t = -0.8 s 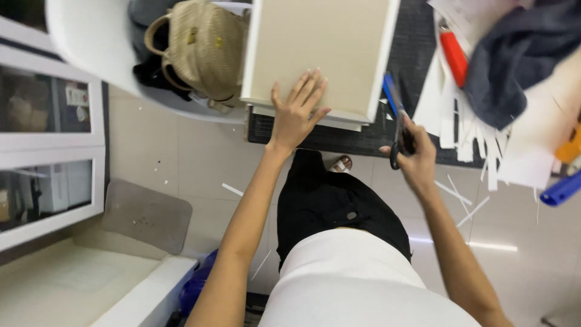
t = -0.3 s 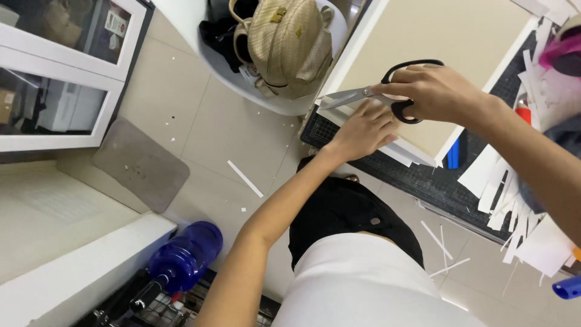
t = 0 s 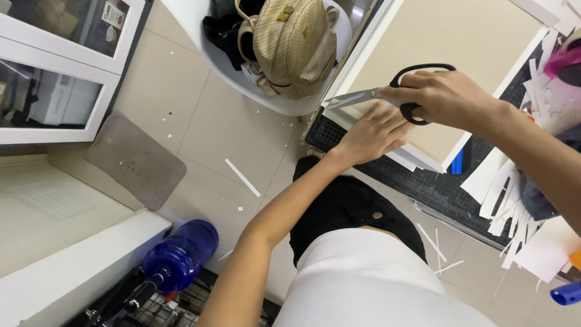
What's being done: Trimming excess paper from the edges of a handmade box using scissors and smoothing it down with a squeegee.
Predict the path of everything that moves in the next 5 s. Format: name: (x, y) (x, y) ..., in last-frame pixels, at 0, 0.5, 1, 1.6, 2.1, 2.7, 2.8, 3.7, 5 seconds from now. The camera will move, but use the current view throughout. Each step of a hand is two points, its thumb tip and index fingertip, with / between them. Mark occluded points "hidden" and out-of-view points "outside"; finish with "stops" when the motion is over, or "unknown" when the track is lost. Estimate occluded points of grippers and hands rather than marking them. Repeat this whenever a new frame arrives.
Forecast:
beige cardboard box with white paper edges: (440, 65) (436, 64) (408, 65) (437, 56) (472, 62) (481, 67) (481, 66) (480, 68) (463, 69)
black-handled scissors: (389, 93) (467, 84) (450, 193) (475, 175) (499, 230) (449, 208) (450, 204) (455, 205) (415, 88)
left hand: (406, 142)/(418, 119) (437, 90)/(456, 66) outside (371, 115)/(371, 118) (464, 207)/(523, 187) (453, 162)/(451, 161) (456, 160)/(453, 159) (460, 163)/(456, 156) (426, 143)/(447, 142)
right hand: (410, 111)/(381, 91) (431, 130)/(478, 87) (425, 200)/(445, 193) (443, 174)/(474, 171) (474, 218)/(494, 229) (419, 218)/(461, 204) (422, 216)/(463, 202) (440, 210)/(465, 203) (446, 91)/(411, 79)

